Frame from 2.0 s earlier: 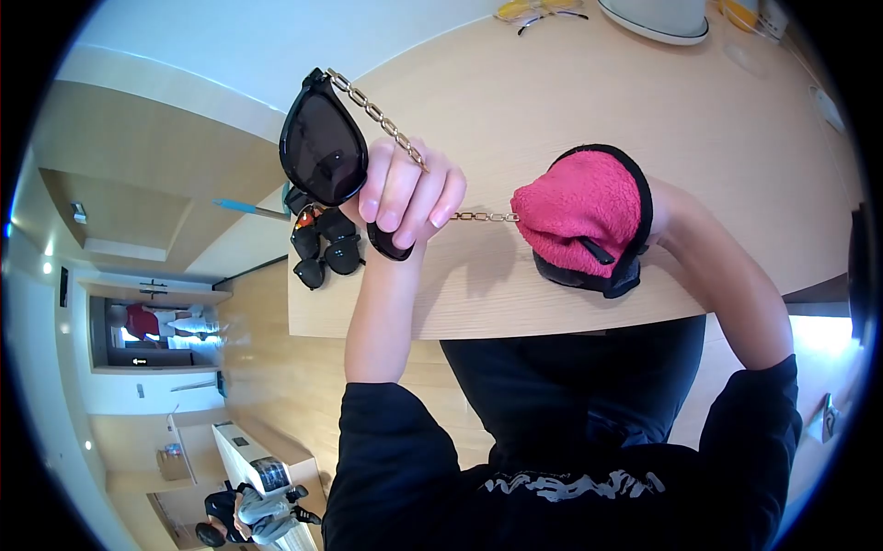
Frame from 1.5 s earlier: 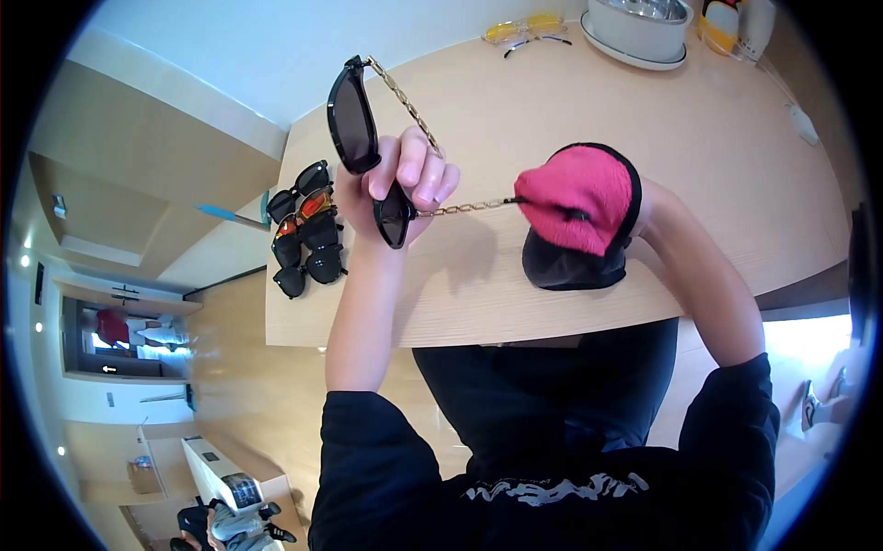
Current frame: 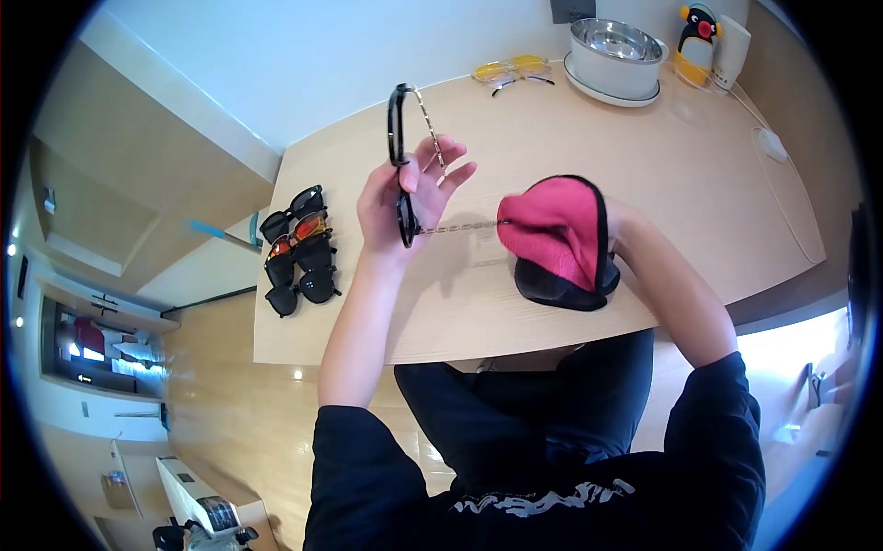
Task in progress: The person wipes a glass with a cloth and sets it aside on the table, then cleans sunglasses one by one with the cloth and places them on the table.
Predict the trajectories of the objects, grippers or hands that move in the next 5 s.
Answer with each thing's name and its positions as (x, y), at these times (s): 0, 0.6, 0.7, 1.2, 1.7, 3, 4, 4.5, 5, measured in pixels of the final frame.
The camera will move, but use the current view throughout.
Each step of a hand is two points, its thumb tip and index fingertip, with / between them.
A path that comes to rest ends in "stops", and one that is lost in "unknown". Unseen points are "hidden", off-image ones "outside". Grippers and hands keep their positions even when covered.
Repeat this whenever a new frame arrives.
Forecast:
pink and grey cleaning cloth: (559, 240) (555, 210) (562, 199) (569, 198) (559, 198) (565, 199) (572, 161) (570, 184) (544, 210)
black sunglasses with gold chain arms: (403, 165) (488, 188) (479, 180) (509, 105) (529, 91) stops
round black sunglasses: (291, 212) (291, 212) (291, 212) (291, 212) (291, 212) (279, 210) (552, 178) (456, 178) (412, 173)
left hand: (385, 157)/(400, 196) (478, 178)/(493, 205) (468, 172)/(476, 195) (508, 97)/(501, 102) (531, 86)/(525, 82) (288, 207)/(284, 199) (511, 172)/(524, 186) (436, 155)/(452, 164) (409, 154)/(422, 159)
right hand: (517, 224)/(513, 236) (521, 193)/(512, 180) (533, 178)/(521, 165) (547, 192)/(546, 189) (541, 197)/(534, 191) (542, 174)/(537, 178) (548, 142)/(543, 122) (529, 194)/(530, 162) (515, 231)/(512, 179)

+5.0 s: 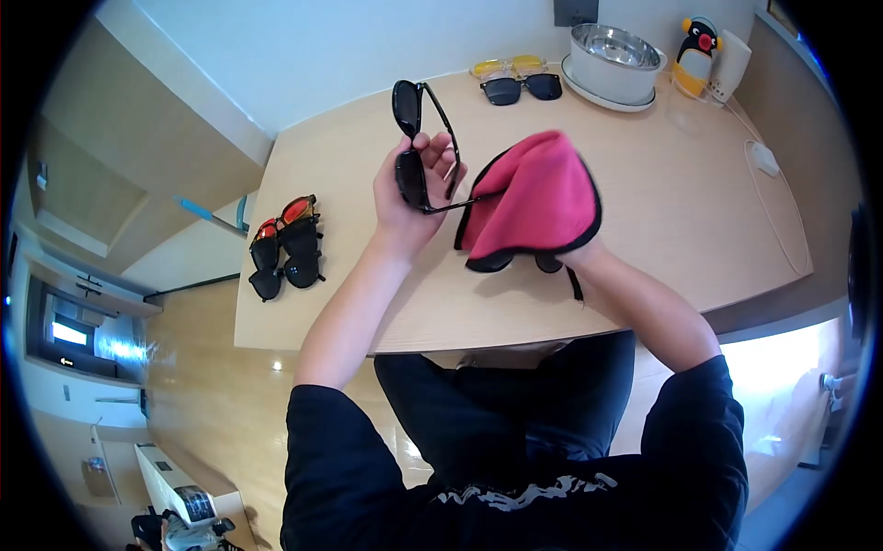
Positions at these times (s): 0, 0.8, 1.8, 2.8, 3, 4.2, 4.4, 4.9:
pink and grey cleaning cloth: (535, 201) (575, 160) (569, 172) (601, 159) (538, 155) (557, 129) (525, 156) (517, 175)
round black sunglasses: (410, 145) (419, 139) (441, 175) (356, 138) (368, 141) (423, 146) (460, 162) (471, 166)
left hand: (403, 139)/(416, 145) (407, 131)/(427, 139) (440, 167)/(441, 188) (372, 132)/(383, 144) (378, 132)/(392, 134) (433, 142)/(448, 153) (466, 161)/(472, 174) (482, 177)/(482, 190)
right hand: (506, 220)/(506, 169) (592, 111)/(571, 106) (557, 174)/(546, 135) (576, 145)/(572, 114) (532, 139)/(527, 94) (512, 92)/(512, 86) (486, 85)/(476, 107) (487, 165)/(480, 148)

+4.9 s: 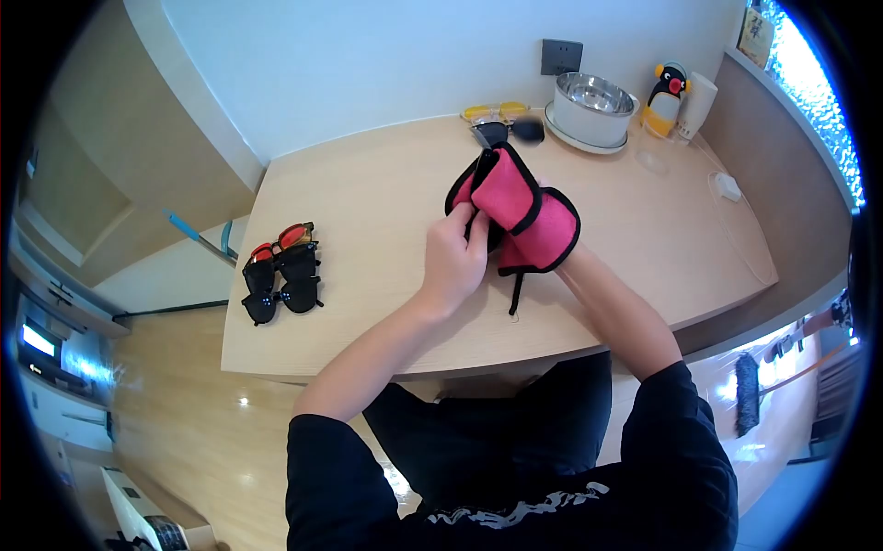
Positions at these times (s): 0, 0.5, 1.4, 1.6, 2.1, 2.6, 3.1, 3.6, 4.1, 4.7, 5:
pink and grey cleaning cloth: (517, 209) (522, 215) (533, 194) (514, 210) (518, 206) (525, 208) (489, 225) (496, 221) (531, 192) (511, 209) (521, 205)
round black sunglasses: (483, 200) (485, 205) (491, 202) (485, 216) (483, 198) (450, 177) (444, 169) (448, 165) (438, 164) (471, 192) (480, 187)
left hand: (486, 211)/(484, 223) (486, 216)/(487, 220) (495, 221)/(492, 226) (490, 207)/(481, 219) (488, 205)/(481, 217) (442, 172)/(459, 177) (444, 175)/(461, 170) (450, 172)/(468, 167) (430, 169)/(443, 183) (480, 206)/(471, 210) (480, 209)/(471, 216)
right hand: (493, 200)/(484, 185) (492, 193)/(487, 180) (494, 206)/(493, 174) (488, 198)/(482, 173) (488, 214)/(483, 183) (479, 205)/(470, 181) (468, 219)/(466, 193) (470, 209)/(468, 193) (495, 177)/(495, 156) (508, 183)/(501, 173) (516, 173)/(506, 165)

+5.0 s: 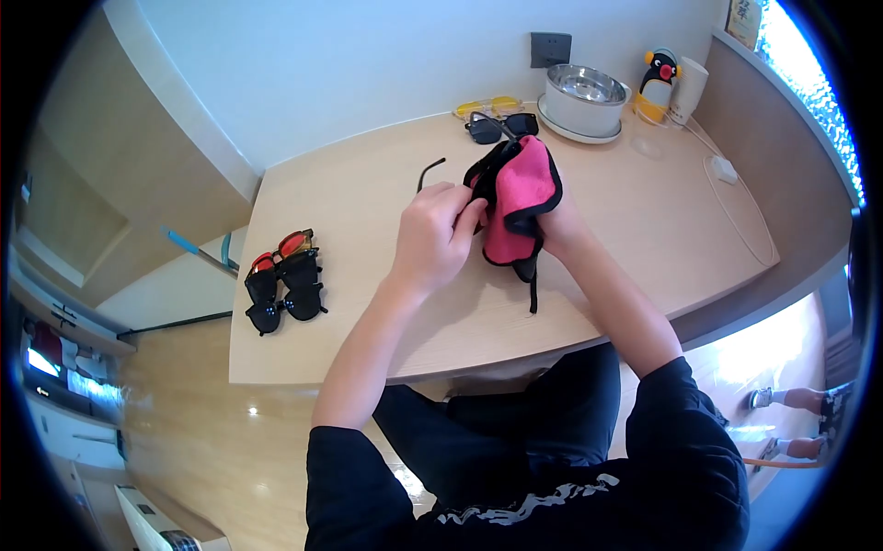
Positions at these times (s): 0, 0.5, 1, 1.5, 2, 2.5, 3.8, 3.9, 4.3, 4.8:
pink and grey cleaning cloth: (519, 200) (476, 229) (500, 211) (542, 165) (578, 171) (531, 198) (583, 228) stops
round black sunglasses: (476, 185) (487, 164) (577, 137) (611, 187) (493, 164) (547, 209) (548, 136) (545, 136) (533, 135) (533, 135)
left hand: (477, 206)/(469, 214) (444, 177)/(468, 186) (406, 162)/(433, 169) (495, 196)/(510, 214) (419, 167)/(440, 180) (462, 190)/(481, 193) (513, 128)/(504, 115) (509, 127)/(497, 110) (283, 234)/(278, 228) (276, 236)/(275, 235)
right hand: (511, 168)/(501, 160) (469, 221)/(465, 196) (507, 173)/(496, 171) (537, 147)/(521, 147) (618, 113)/(599, 102) (521, 165)/(510, 158) (573, 185)/(558, 183) (571, 189)/(557, 189) (567, 190)/(553, 175) (567, 189)/(557, 182)

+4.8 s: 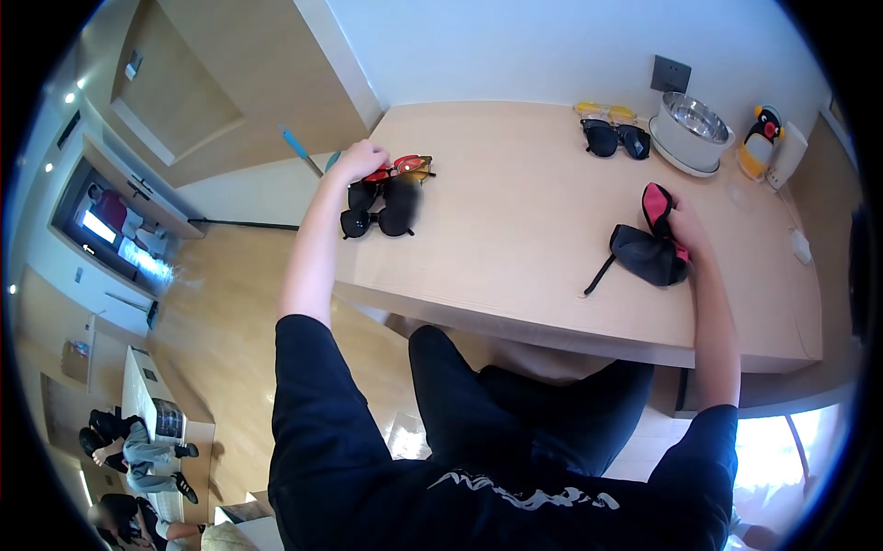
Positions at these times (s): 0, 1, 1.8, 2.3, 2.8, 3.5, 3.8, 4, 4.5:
pink and grey cleaning cloth: (653, 244) (658, 183) (581, 155) (595, 177) (603, 167) (603, 151) (601, 166) (577, 188) (639, 166)
red-lens wire-frame sunglasses: (392, 168) (562, 111) (572, 146) (590, 157) (593, 169) (565, 152) (564, 153) (525, 136) (522, 119)
left hand: (386, 163)/(385, 161) (552, 119)/(554, 124) (572, 164)/(572, 163) (584, 187)/(586, 185) (583, 186)/(589, 186) (546, 145)/(546, 169) (543, 144)/(544, 164) (514, 125)/(516, 139) (509, 119)/(527, 116)
right hand: (653, 202)/(646, 193) (709, 160)/(673, 137) (579, 142)/(570, 135) (596, 158)/(589, 151) (607, 150)/(600, 144) (611, 120)/(603, 124) (600, 139)/(590, 147) (576, 177)/(562, 178) (653, 142)/(640, 137)

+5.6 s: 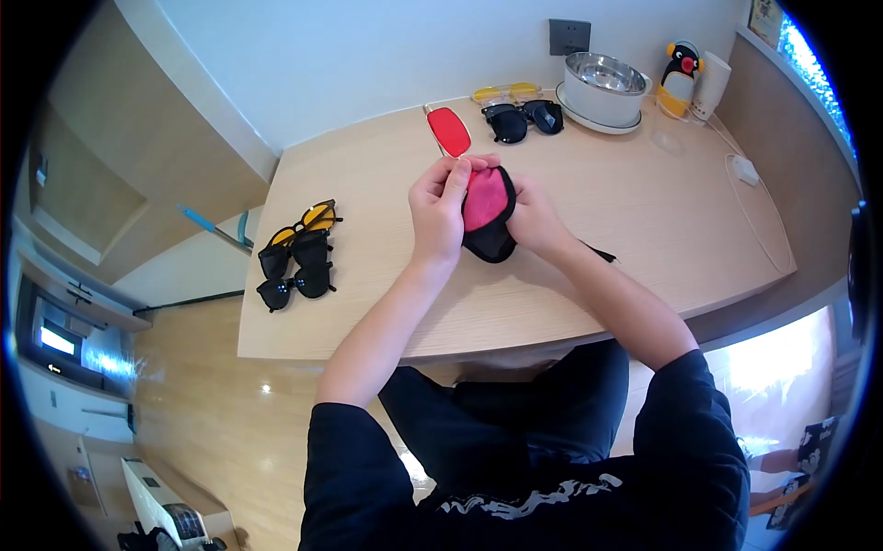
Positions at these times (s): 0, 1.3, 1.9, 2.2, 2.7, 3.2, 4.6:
pink and grey cleaning cloth: (487, 211) (525, 182) (498, 203) (560, 158) (613, 161) (620, 154) (663, 150)
red-lens wire-frame sunglasses: (457, 149) (369, 155) (469, 175) (451, 167) (496, 173) (542, 137) (529, 136)
left hand: (458, 158)/(481, 164) (365, 154)/(369, 160) (455, 163)/(465, 181) (448, 159)/(463, 169) (508, 171)/(504, 174) (546, 134)/(540, 133) (306, 196)/(302, 195)
right hand: (481, 200)/(468, 188) (525, 154)/(513, 156) (494, 175)/(487, 165) (587, 113)/(568, 105) (657, 137)/(648, 126) (659, 134)/(650, 126) (674, 119)/(672, 121)

